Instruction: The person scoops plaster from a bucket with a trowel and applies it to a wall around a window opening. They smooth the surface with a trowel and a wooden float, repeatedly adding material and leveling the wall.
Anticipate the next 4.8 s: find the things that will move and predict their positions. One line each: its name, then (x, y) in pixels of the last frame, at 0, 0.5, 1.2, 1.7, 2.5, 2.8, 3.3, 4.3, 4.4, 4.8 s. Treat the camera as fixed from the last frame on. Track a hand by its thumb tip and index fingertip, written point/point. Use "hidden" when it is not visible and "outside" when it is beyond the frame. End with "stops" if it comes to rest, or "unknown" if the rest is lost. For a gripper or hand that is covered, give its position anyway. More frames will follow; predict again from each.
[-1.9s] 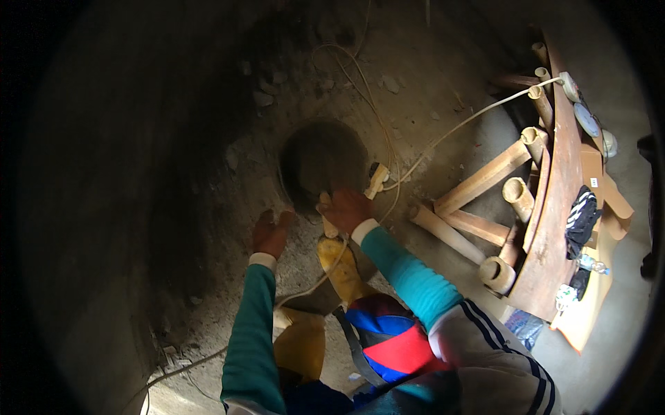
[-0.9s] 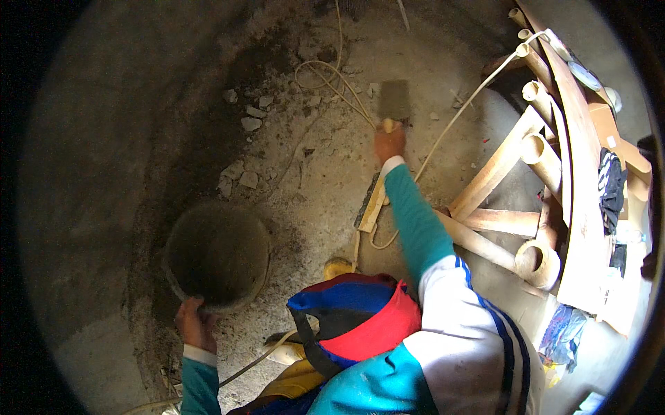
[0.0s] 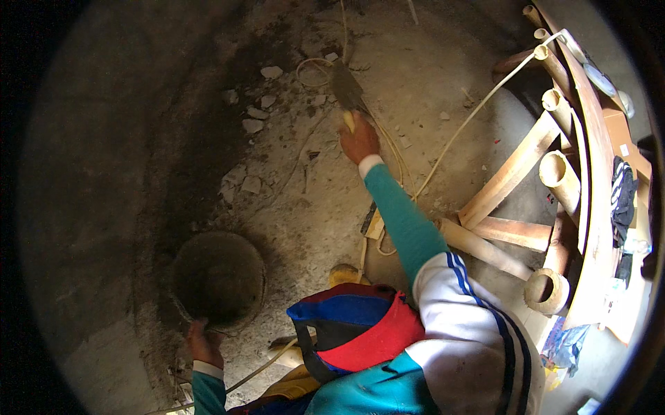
black mortar bucket: (217, 281) (219, 286) (218, 278) (216, 299) (208, 305) stops
wooden-handled trowel: (348, 101) (308, 91) (411, 93) (344, 112) (341, 203) (316, 213) (323, 188) (343, 142) (338, 135) (382, 133)
thin beige cord: (328, 75) (335, 74) (452, 86) (423, 79) stops
left hand: (201, 319)/(202, 318) (205, 326)/(205, 323) (199, 319)/(201, 316) (203, 332)/(202, 331) (258, 217)/(250, 209) (254, 218)/(250, 207) (250, 217)/(247, 212) (293, 226)/(289, 209) (294, 226)/(290, 210) (316, 253)/(319, 244)
right hand: (345, 125)/(350, 114) (317, 92)/(313, 96) (414, 97)/(409, 98) (345, 124)/(341, 126) (355, 214)/(338, 214) (342, 216)/(323, 221) (344, 196)/(328, 197) (355, 154)/(340, 154) (349, 144)/(336, 145) (376, 139)/(373, 142)

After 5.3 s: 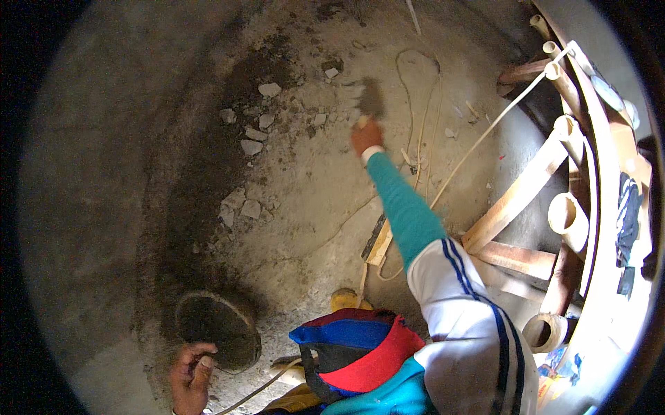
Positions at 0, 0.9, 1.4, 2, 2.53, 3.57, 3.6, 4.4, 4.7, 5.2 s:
wooden-handled trowel: (368, 108) (252, 139) (244, 197) (310, 191) (316, 152) (333, 52) (333, 49) (267, 98) (247, 144) (224, 195)
broken plaster rubble: (255, 134) (233, 161) (215, 208) (196, 251) stops
left hand: (214, 359)/(215, 350) (198, 383)/(194, 373) (202, 405)/(196, 395) (216, 406)/(211, 397) (214, 407)/(211, 398) (207, 402)/(205, 394) (208, 402)/(206, 395) (211, 410)/(208, 402) outside/(212, 411) outside
right hand: (352, 126)/(363, 120) (270, 156)/(270, 149) (258, 219)/(255, 207) (308, 228)/(310, 213) (295, 185)/(303, 172) (321, 72)/(328, 67) (320, 70)/(327, 65) (281, 125)/(284, 112) (257, 162)/(255, 150) (231, 207)/(236, 194)

